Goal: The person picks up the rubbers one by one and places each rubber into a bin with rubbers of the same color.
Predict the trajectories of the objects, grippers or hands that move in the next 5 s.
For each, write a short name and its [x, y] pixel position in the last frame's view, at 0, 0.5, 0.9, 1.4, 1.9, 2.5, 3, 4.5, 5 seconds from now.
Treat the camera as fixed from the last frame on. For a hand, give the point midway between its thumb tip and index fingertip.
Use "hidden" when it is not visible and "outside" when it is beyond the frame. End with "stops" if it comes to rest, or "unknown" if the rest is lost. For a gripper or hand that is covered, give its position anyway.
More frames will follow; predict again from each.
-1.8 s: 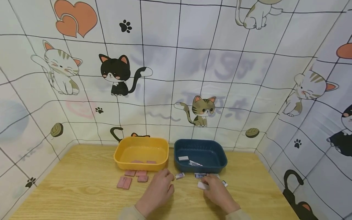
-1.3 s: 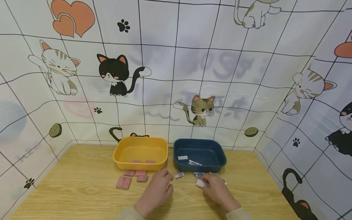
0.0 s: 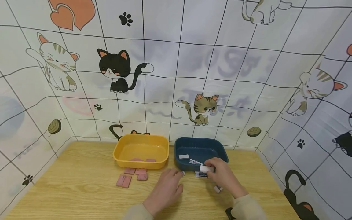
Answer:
white eraser: [206, 169] [206, 164] [205, 160] [202, 158] [201, 159] [203, 161] stops
left hand: [185, 180] [188, 181] [189, 185] [191, 186] [189, 186] [182, 186] [169, 185] [149, 182] [149, 181]
right hand: [209, 169] [210, 162] [209, 158] [206, 156] [205, 156] [203, 156] [196, 161] [182, 177] [179, 180]

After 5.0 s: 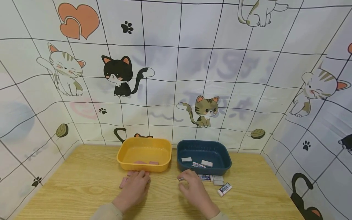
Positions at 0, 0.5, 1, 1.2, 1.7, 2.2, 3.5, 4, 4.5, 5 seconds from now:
pink eraser: hidden hidden hidden [146, 176] [148, 162] hidden hidden hidden hidden [146, 159]
left hand: [151, 183] [150, 185] [151, 185] [150, 179] [150, 166] [151, 160] [154, 157] [160, 159] [165, 164] [168, 171]
right hand: [180, 182] [175, 186] [173, 189] [172, 188] [171, 185] [169, 187] [173, 186] [181, 184] stops

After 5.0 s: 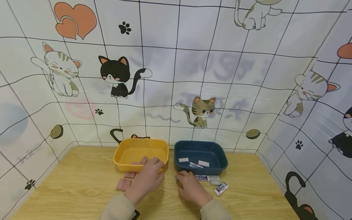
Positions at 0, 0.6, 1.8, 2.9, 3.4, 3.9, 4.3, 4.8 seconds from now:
white eraser with blue printed sleeve: [183, 180] [182, 184] [199, 171] [209, 160] [210, 161] hidden hidden hidden
left hand: [166, 171] [168, 176] [177, 185] [187, 193] [186, 192] [184, 190] [179, 189] [167, 189]
right hand: [179, 184] [184, 187] [203, 172] [211, 160] [214, 162] [211, 159] [206, 158] [196, 164]

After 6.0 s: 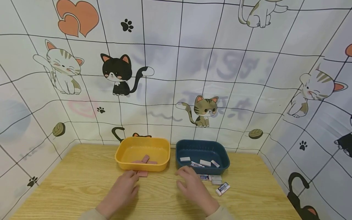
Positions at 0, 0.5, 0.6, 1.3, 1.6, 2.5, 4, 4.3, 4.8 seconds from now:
left hand: [141, 183] [138, 177] [138, 177] [139, 175] [139, 177] [136, 175] [134, 156] stops
right hand: [178, 178] [172, 183] [170, 184] [167, 187] [165, 186] [160, 186] [159, 181] stops

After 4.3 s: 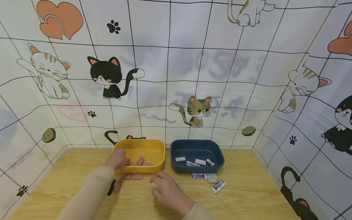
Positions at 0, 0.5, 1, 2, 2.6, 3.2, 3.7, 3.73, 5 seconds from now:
left hand: [129, 160] [128, 160] [131, 159] [145, 165] [153, 172] [165, 180] [170, 187] [171, 187] [181, 195]
right hand: [154, 186] [155, 186] [166, 182] [182, 180] [192, 181] [204, 183] [211, 185] [211, 185] [217, 189]

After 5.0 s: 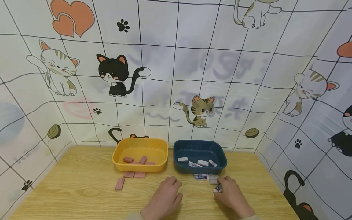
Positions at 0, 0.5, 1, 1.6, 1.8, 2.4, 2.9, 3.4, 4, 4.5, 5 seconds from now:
white eraser with blue printed sleeve: [218, 188] [216, 184] [214, 179] [210, 167] [209, 163] [202, 156] [197, 155] [195, 157] [194, 158] [196, 157] hidden
left hand: [184, 192] [184, 192] [184, 192] [187, 189] [188, 189] [190, 189] [191, 190] [189, 190] [186, 189] [178, 187] [173, 183]
right hand: [219, 187] [217, 184] [214, 178] [211, 166] [210, 162] [203, 156] [200, 155] [197, 155] [199, 154] [197, 156] [192, 162]

